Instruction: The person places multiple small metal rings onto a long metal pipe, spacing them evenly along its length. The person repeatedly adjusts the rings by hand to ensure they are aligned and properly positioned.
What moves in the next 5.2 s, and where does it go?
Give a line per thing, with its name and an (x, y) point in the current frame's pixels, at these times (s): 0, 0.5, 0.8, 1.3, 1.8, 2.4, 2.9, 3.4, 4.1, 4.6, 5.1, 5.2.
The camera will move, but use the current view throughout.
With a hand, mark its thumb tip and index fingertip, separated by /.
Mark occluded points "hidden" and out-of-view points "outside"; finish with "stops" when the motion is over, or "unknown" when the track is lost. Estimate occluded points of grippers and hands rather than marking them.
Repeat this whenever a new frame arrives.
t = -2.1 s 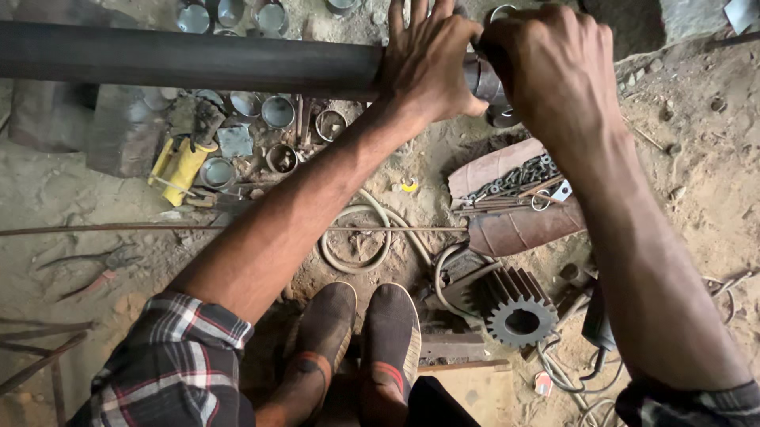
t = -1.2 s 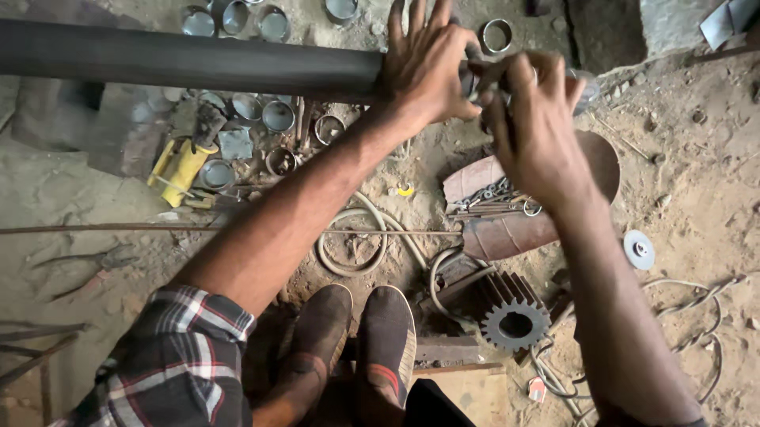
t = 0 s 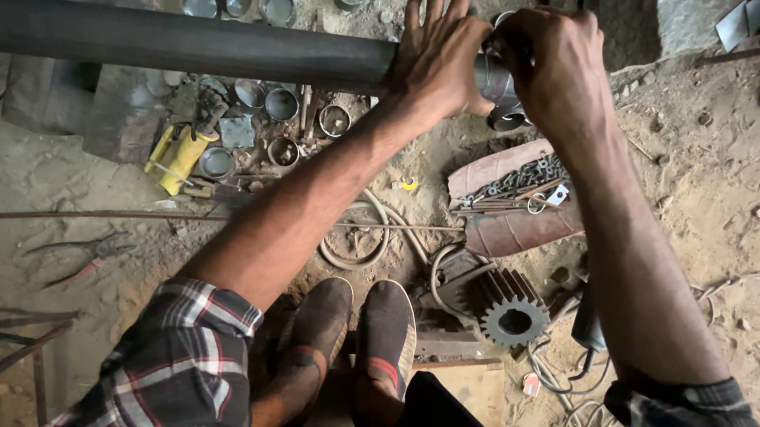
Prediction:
left hand: (485, 118)/(480, 21) (485, 119)/(475, 26) (484, 116)/(480, 33) (489, 113)/(483, 42) (485, 116)/(484, 20) (454, 45)/(461, 25) (496, 103)/(488, 38) (477, 72)/(490, 7) (491, 109)/(481, 22) (492, 101)/(488, 32) (444, 110)/(433, 52) (438, 103)/(430, 54)
right hand: (503, 31)/(498, 35) (505, 37)/(491, 36) (503, 38)/(497, 39) (503, 56)/(498, 64) (510, 88)/(521, 63) (497, 129)/(511, 81) (521, 84)/(525, 84) (508, 41)/(501, 44) (505, 42)/(501, 45) (510, 67)/(503, 76) (578, 85)/(592, 75) (579, 95)/(583, 90)

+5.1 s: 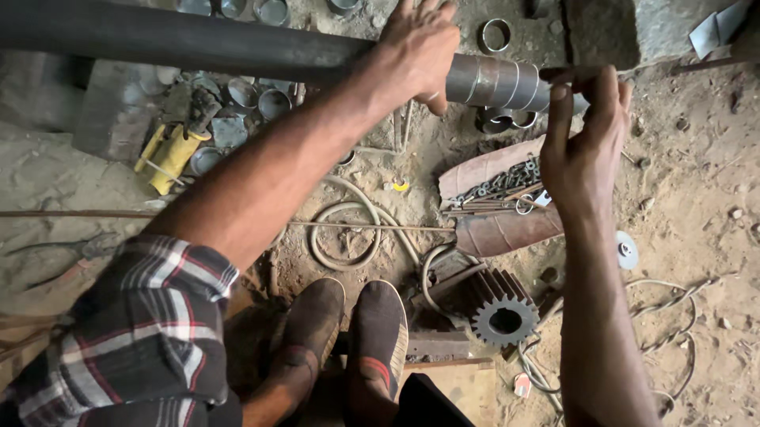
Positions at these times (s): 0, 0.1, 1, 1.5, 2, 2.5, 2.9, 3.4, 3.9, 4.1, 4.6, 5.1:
long dark metal pipe: (297, 55) (298, 56) (302, 58) (295, 60) (297, 59) (298, 59) (296, 56) (293, 57) (280, 56) (283, 55) (286, 60) (293, 63)
left hand: (435, 112)/(424, 56) (429, 106)/(421, 59) (476, 107)/(473, 45) (478, 109)/(478, 45) (480, 106)/(476, 41) (475, 110)/(475, 47) (484, 102)/(478, 45) (460, 112)/(467, 57) (442, 110)/(450, 46) (442, 115)/(459, 48) (430, 115)/(447, 51) (428, 114)/(448, 50)
right hand: (563, 86)/(575, 77) (564, 96)/(568, 92) (546, 78)/(544, 83) (513, 59)/(505, 59) (499, 55)/(498, 56) (500, 58)/(493, 57) (495, 74)/(491, 79) (538, 174)/(535, 173) (503, 206)/(504, 197) (495, 202)/(496, 195) (481, 210)/(481, 205) (474, 208)/(474, 199)

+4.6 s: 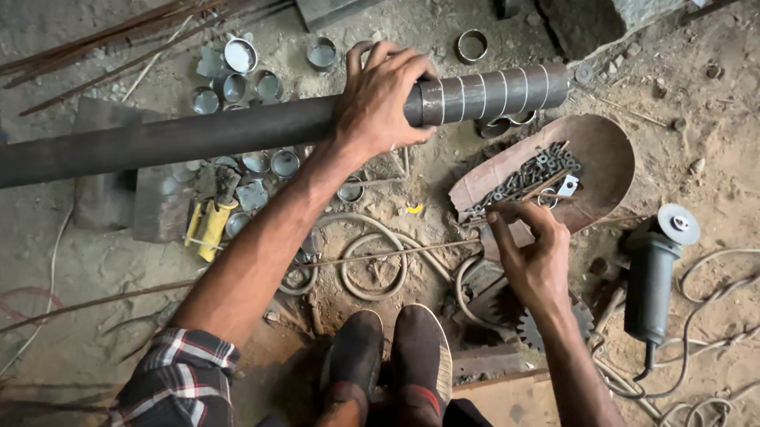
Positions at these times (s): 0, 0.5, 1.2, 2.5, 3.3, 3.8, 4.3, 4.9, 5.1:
long dark metal pipe: (285, 123) (292, 124) (288, 124) (269, 128) (281, 130) stops
left hand: (426, 135)/(425, 74) (425, 135)/(426, 73) (422, 148)/(424, 44) (324, 151)/(317, 108) stops
right hand: (494, 217)/(494, 211) (487, 216)/(486, 207) (486, 218)/(489, 211) (486, 224)/(484, 219) (582, 101)/(588, 94) (552, 107)/(556, 99) (525, 111)/(531, 101) (498, 119)/(502, 108) (480, 122)/(484, 112)

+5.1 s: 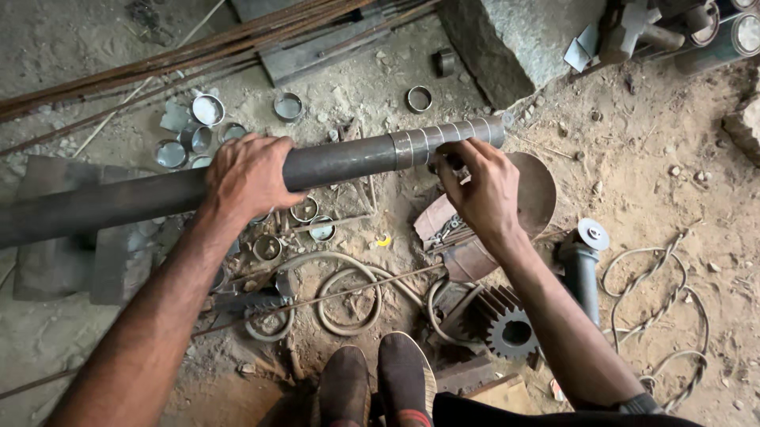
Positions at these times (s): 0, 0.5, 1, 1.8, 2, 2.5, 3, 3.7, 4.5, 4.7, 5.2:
left hand: (298, 198)/(285, 159) (326, 205)/(313, 122) (399, 179)/(385, 108) (412, 171)/(403, 118) (414, 171)/(402, 115) (420, 170)/(399, 107) (411, 169)/(401, 116) (416, 173)/(393, 90) (408, 175)/(383, 105) (412, 168)/(397, 114) (410, 171)/(401, 120)
right hand: (440, 161)/(443, 153) (466, 170)/(468, 163) (489, 164)/(492, 165) (419, 119)/(418, 115) (416, 118)/(412, 114) (408, 118)/(406, 119) (414, 130)/(408, 121) (473, 134)/(470, 128) (448, 142)/(441, 133) (418, 127)/(415, 122) (407, 123)/(405, 121)

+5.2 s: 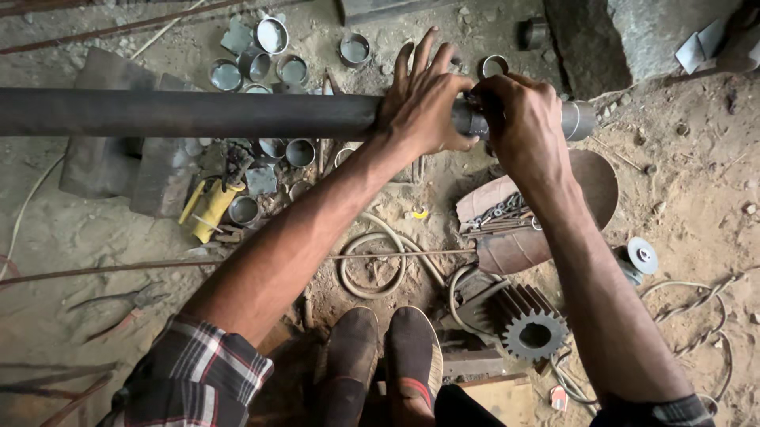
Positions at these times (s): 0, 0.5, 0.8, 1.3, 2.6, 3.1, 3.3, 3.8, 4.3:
left hand: (463, 147)/(467, 90) (468, 145)/(469, 92) (469, 152)/(466, 83) (422, 128)/(424, 83) (470, 146)/(468, 69) (457, 120)/(473, 71) (472, 148)/(464, 61) (431, 116)/(435, 58) (472, 140)/(464, 83)
right hand: (479, 94)/(477, 91) (489, 106)/(478, 104) (508, 120)/(502, 113) (537, 130)/(531, 124) (481, 91)/(473, 82) (492, 125)/(479, 119) (517, 125)/(513, 120) (529, 131)/(527, 124) (490, 90)/(486, 86)

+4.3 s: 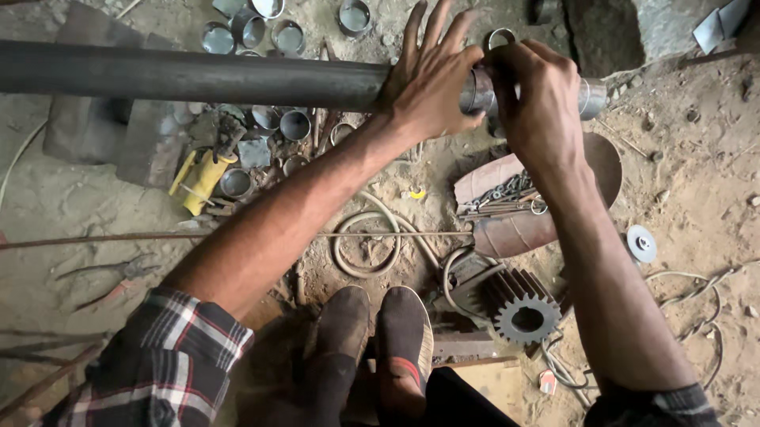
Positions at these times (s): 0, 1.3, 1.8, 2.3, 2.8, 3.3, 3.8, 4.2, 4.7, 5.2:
left hand: (473, 119)/(468, 57) (472, 127)/(469, 34) (427, 77)/(446, 25) (470, 118)/(466, 57) (472, 120)/(466, 53) (472, 117)/(470, 59) (459, 125)/(444, 52) (450, 119)/(456, 29) (480, 114)/(470, 59) (483, 119)/(473, 57)
right hand: (494, 63)/(490, 59) (530, 99)/(526, 94) (549, 115)/(545, 110) (513, 73)/(505, 71) (487, 66)/(488, 61) (493, 69)/(489, 71) (544, 92)/(537, 91) (552, 101)/(545, 100) (501, 66)/(497, 67) (493, 65)/(493, 71)

